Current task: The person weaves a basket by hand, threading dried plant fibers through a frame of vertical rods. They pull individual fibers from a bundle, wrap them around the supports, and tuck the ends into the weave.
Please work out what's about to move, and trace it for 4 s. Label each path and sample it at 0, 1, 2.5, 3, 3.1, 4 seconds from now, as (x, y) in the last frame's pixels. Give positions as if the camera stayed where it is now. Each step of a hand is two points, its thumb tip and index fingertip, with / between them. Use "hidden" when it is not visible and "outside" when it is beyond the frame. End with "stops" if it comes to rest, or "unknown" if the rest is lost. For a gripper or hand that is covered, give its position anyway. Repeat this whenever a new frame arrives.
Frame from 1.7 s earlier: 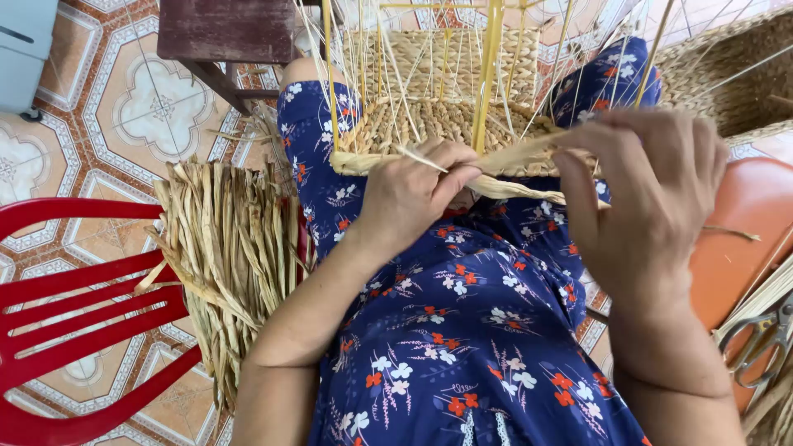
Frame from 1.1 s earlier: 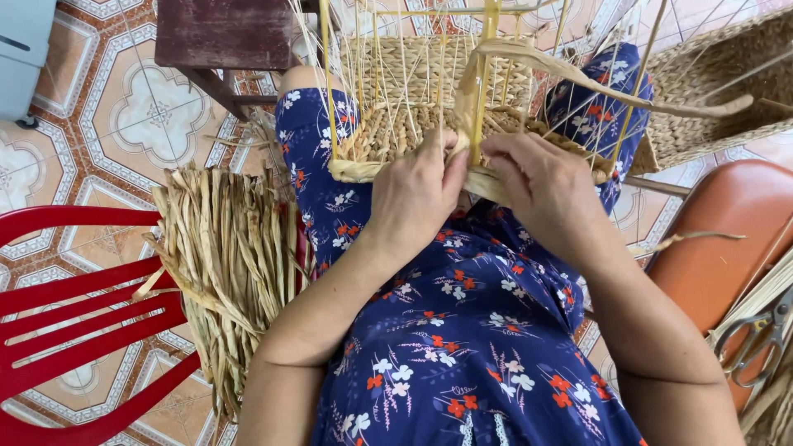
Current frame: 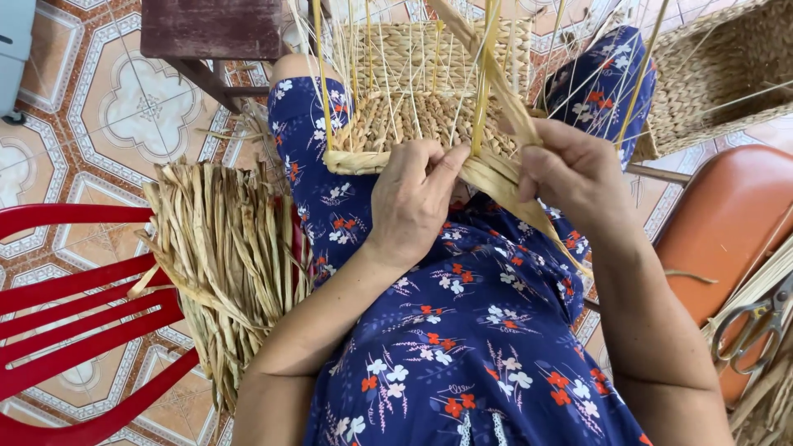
long tapered dried fiber strand: (527, 213) (520, 219) (516, 176) (655, 129) (652, 162) (668, 172)
blunt-ended dried fiber strand: (498, 81) (496, 93) hidden (499, 140) (504, 148) (552, 135)
left hand: (456, 168)/(467, 143) (450, 186)/(430, 112) (471, 186)/(466, 168) (474, 165)/(470, 148) (480, 169)/(476, 150) (494, 164)/(491, 151)
right hand: (524, 160)/(512, 129) (549, 179)/(525, 167) (528, 203)/(531, 172) (504, 183)/(500, 162) (502, 171)/(511, 165) (549, 191)/(524, 184)

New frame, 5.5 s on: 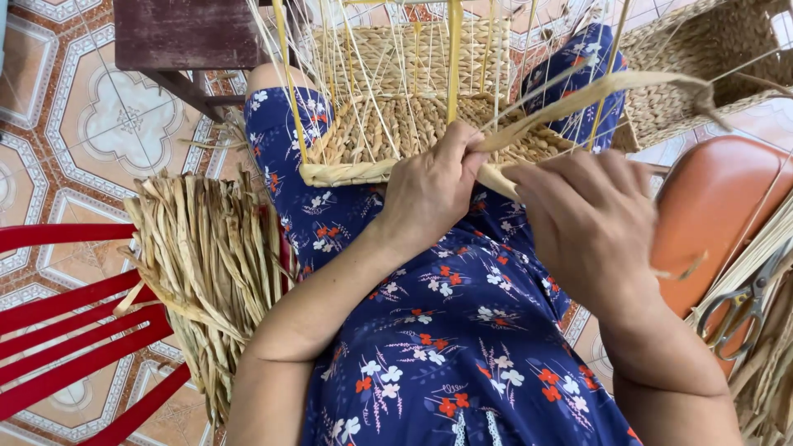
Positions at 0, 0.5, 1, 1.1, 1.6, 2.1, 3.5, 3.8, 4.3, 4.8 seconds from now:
partly woven basket with yellow rod frame: (440, 109) (439, 109) (435, 110) (435, 108) (437, 110) (436, 110) (431, 108) (430, 111) stops
long tapered dried fiber strand: (595, 92) (611, 70) (538, 163) (532, 165) (535, 187) (539, 212) (588, 231) (609, 193) (631, 131) (626, 123)
blunt-ended dried fiber strand: (498, 182) (535, 228) (543, 235) (543, 235) (537, 173) (616, 176) hidden (531, 200) (538, 201) (540, 208)
left hand: (483, 150)/(471, 147) (483, 148)/(473, 145) (503, 159)/(510, 158) (497, 159)/(503, 146) (503, 167)/(504, 142) (509, 168)/(504, 153) (507, 164)/(505, 150) (506, 160)/(501, 145) (526, 161)/(513, 156) (525, 149)/(515, 162)
right hand: (522, 182)/(519, 171) (592, 144)/(574, 137) (566, 169)/(583, 158) (561, 176)/(581, 169) (538, 201)/(534, 178) (566, 175)/(572, 169) (524, 156)/(538, 145) (585, 159)/(586, 159) (575, 162)/(550, 149) (542, 182)/(562, 149)

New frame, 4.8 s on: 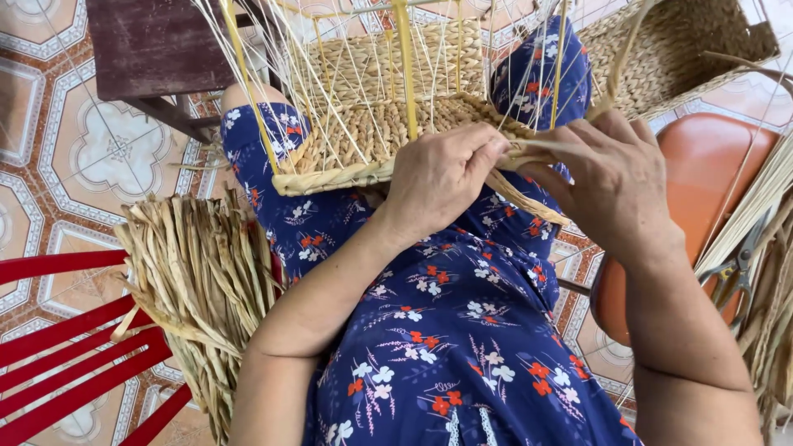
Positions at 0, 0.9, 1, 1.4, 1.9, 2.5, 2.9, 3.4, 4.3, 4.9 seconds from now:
long tapered dried fiber strand: (601, 109) (518, 159) (540, 180) (521, 197) (528, 209) (551, 208) (559, 206) (551, 153) (638, 95) (592, 157)
blunt-ended dried fiber strand: (523, 201) (511, 182) (705, 165) (613, 97) (630, 177) (555, 145) (552, 148) (547, 161) (538, 186) (548, 194)
left hand: (503, 143)/(495, 156) (490, 148)/(480, 141) (508, 165)/(502, 140) (495, 163)/(491, 162) (492, 173)/(491, 157) (506, 146)/(516, 140) (518, 165)/(517, 122) (511, 152)/(516, 146) (509, 146)/(502, 141) (539, 141)/(540, 146)
right hand: (523, 175)/(539, 141) (535, 205)/(536, 190) (551, 169)/(555, 162) (519, 152)/(511, 142) (517, 137)/(524, 139) (558, 154)/(564, 123) (572, 159)/(581, 148) (525, 181)/(523, 153) (643, 115)/(613, 129) (573, 159)/(583, 142)

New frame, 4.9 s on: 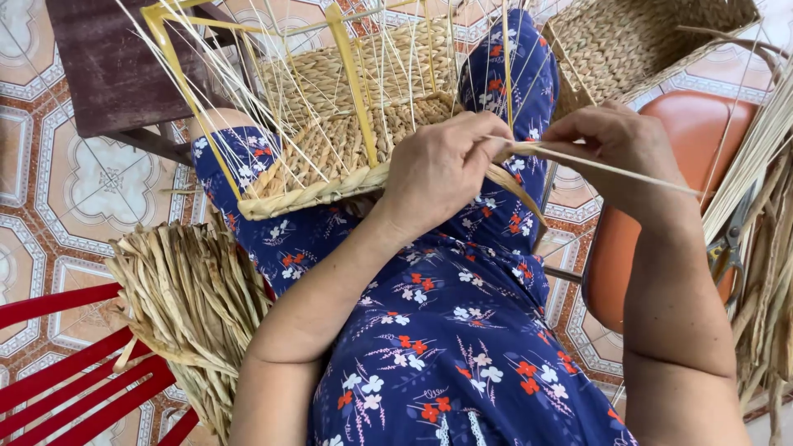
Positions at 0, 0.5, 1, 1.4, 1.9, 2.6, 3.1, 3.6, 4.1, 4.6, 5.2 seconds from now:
long tapered dried fiber strand: (558, 149) (526, 160) (524, 163) (537, 197) (533, 200) (542, 205) (529, 165) (624, 36) (536, 51) (467, 69) (419, 181)
blunt-ended dried fiber strand: (518, 190) (515, 188) (504, 184) (522, 134) (466, 47) (621, 201) (538, 92) (550, 132) (551, 146) (566, 180) (478, 159)
left hand: (503, 139)/(506, 143) (471, 179)/(431, 152) (497, 131)/(494, 126) (513, 161)/(499, 155) (502, 139)/(491, 136) (533, 160)/(523, 132) (513, 129)/(503, 136) (478, 138)/(497, 118) (482, 96)/(483, 86) (476, 141)/(452, 102) (445, 196)/(467, 182)
right hand: (541, 152)/(549, 135) (559, 165)/(557, 163) (522, 211)/(521, 200) (525, 114)/(538, 111) (518, 111)/(499, 92) (575, 164)/(562, 159) (542, 171)/(536, 175) (508, 122)/(525, 106) (515, 136)/(526, 98) (513, 142)/(522, 107) (484, 132)/(484, 111)

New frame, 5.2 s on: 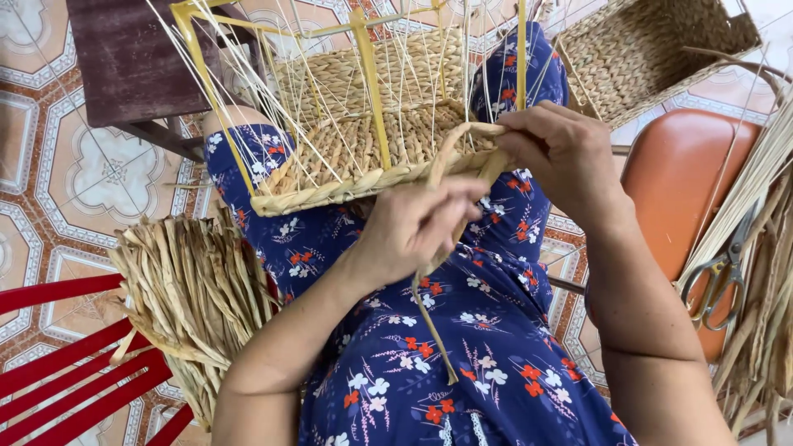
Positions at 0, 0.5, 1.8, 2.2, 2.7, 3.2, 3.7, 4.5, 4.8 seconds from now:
partly woven basket with yellow rod frame: (378, 126) (380, 129) (387, 130) (394, 131) (379, 123) (374, 128) (375, 126) (380, 127) (383, 124)
long tapered dried fiber strand: (434, 186) (405, 311) (467, 251) (493, 225) (469, 160) (446, 85) (453, 156) hidden hidden
blunt-ended dried fiber strand: (492, 167) (527, 74) (387, 178) (408, 187) (423, 190) (439, 194) (456, 198) (452, 226) (450, 222)
left hand: (459, 202)/(481, 189) (534, 166)/(531, 157) (381, 203)/(377, 182) (488, 317)/(447, 187) (449, 159)/(447, 177) (499, 109)/(493, 107) (431, 169)/(427, 138) (481, 154)/(462, 143) (460, 153)/(448, 153)
right hand: (499, 141)/(500, 121) (517, 125)/(519, 125) (524, 138)/(534, 116) (549, 126)/(555, 100) (490, 171)/(483, 138) (509, 136)/(506, 133) (479, 151)/(463, 139) (489, 139)/(491, 131) (489, 138)/(494, 134)

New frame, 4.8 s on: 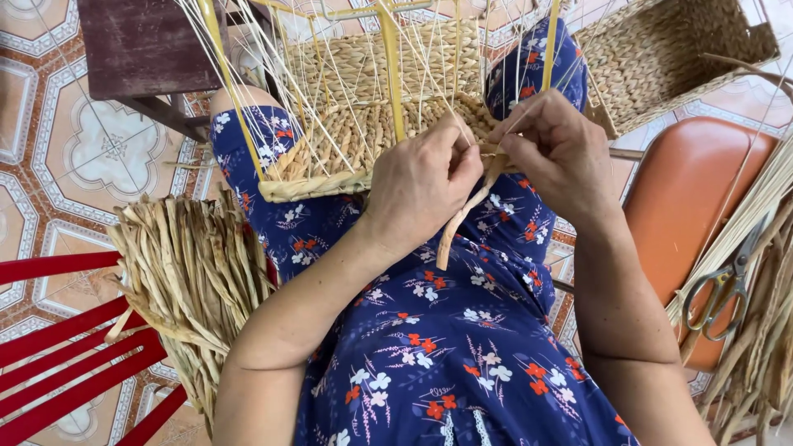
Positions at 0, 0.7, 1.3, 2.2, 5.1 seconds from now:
long tapered dried fiber strand: hidden (461, 96) (464, 170) (421, 155) hidden
blunt-ended dried fiber strand: (458, 219) (488, 223) (477, 221) hidden hidden
left hand: (476, 149)/(462, 149) (477, 169)/(470, 167) (483, 189)/(459, 167) (429, 179)/(462, 131) outside
right hand: (505, 135)/(511, 131) (520, 145)/(519, 134) (508, 143)/(507, 133) (486, 143)/(484, 136) unknown

